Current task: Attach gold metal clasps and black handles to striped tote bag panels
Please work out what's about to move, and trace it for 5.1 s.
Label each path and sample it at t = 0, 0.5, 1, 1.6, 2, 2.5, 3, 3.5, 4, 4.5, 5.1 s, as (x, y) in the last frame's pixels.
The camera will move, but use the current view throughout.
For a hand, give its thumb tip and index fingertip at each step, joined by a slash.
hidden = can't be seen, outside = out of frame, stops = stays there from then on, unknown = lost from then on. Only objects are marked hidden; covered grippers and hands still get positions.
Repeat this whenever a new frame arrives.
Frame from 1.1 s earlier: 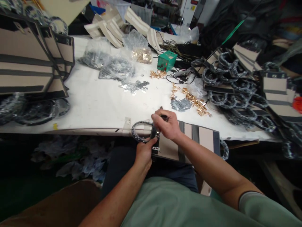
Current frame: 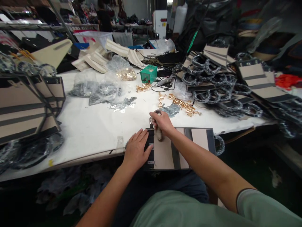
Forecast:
striped tote bag panel with black handles: (179, 149) (179, 149) (180, 149) (177, 149) (178, 150) (177, 150) (175, 150) stops
awl-like hand tool: (159, 129) (167, 136) (173, 136) (172, 136) (173, 138) (172, 138) (176, 126) (182, 117) (183, 118) (179, 120) (175, 113)
small silver backing plate: hidden hidden hidden hidden hidden hidden hidden hidden hidden (164, 115) (163, 121)
left hand: (150, 146)/(149, 133) (150, 140)/(151, 131) (148, 135)/(149, 131) (146, 133)/(147, 131) (146, 136)/(148, 132) stops
right hand: (151, 113)/(154, 118) (154, 134)/(155, 133) (155, 134)/(154, 131) (153, 133)/(154, 133) (154, 139)/(155, 138) (152, 140)/(153, 138) (165, 123)/(165, 122) (172, 115)/(172, 114) (172, 113)/(171, 112) (167, 117)/(164, 117) (167, 114)/(164, 112)

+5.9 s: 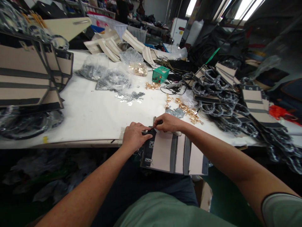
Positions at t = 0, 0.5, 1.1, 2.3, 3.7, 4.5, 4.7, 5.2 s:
awl-like hand tool: (171, 130) (162, 128) (165, 133) (168, 135) (165, 132) hidden hidden hidden
right hand: (159, 128)/(154, 129) (154, 131)/(151, 132) (153, 134)/(152, 131) (154, 130)/(151, 130) (154, 130)/(152, 129) (154, 129)/(152, 131) (155, 132)/(152, 131) (155, 132)/(153, 131)

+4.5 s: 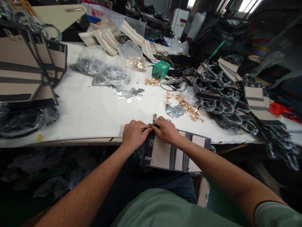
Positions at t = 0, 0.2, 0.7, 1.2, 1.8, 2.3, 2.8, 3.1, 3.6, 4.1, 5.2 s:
striped tote bag panel with black handles: (175, 149) (175, 149) (176, 149) (178, 148) (179, 149) (178, 149) (180, 149) (182, 149) (181, 149) stops
left hand: (151, 129)/(151, 128) (151, 128)/(150, 128) (150, 131)/(151, 127) (150, 133)/(152, 129) (151, 133)/(154, 130) (151, 132)/(153, 129) (151, 133)/(153, 129) (152, 136)/(155, 130) (153, 134)/(155, 129) (154, 135)/(156, 129) (152, 130)/(148, 130)

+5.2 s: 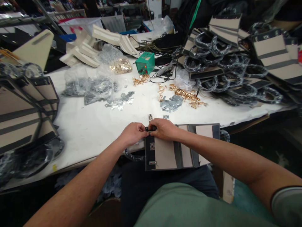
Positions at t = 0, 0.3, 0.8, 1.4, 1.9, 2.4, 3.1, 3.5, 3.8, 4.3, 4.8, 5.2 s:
striped tote bag panel with black handles: (182, 146) (180, 147) (179, 148) (177, 147) (176, 146) (175, 147) (174, 148) (175, 149) (172, 149) (174, 148) (175, 146) (179, 153)
awl-like hand tool: (163, 132) (163, 131) (167, 123) (163, 125) (154, 124) (146, 126) (145, 125) (144, 125) (148, 128) (146, 124) (148, 124) hidden
small silver backing plate: (150, 130) (150, 130) (151, 131) (152, 131) (151, 131) (151, 131) (150, 132) (150, 132) (150, 133) (150, 132) (149, 130) (151, 136)
right hand: (152, 133)/(150, 131) (153, 133)/(150, 130) (156, 108)/(158, 113) (173, 103)/(174, 115) (152, 109)/(157, 121) (144, 107)/(152, 121) (135, 115)/(146, 126) (133, 123)/(142, 131) (142, 115)/(151, 125) (137, 116)/(147, 126) (142, 113)/(150, 125) (159, 131)/(158, 126)

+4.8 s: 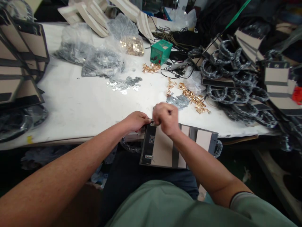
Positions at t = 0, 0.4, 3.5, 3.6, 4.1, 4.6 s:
striped tote bag panel with black handles: (178, 146) (183, 153) hidden hidden (92, 80) (92, 80)
awl-like hand tool: (161, 117) hidden (248, 82) (247, 80) (238, 92) (225, 108)
small silver backing plate: (152, 124) (155, 130) hidden hidden hidden hidden
right hand: (159, 103)/(162, 118) (166, 127)/(166, 122) (261, 56)/(257, 62) (262, 55)/(256, 61) unknown

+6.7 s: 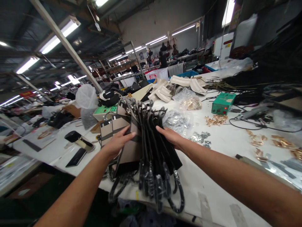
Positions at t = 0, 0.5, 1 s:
striped tote bag panel with black handles: (174, 158) (181, 155) (181, 153)
bunch of striped tote bag panels: (147, 145) (159, 148) (158, 144)
left hand: (137, 134)/(135, 126) (158, 136)/(149, 131) unknown
right hand: (156, 127)/(154, 132) (160, 129)/(159, 132) (160, 133)/(160, 131)

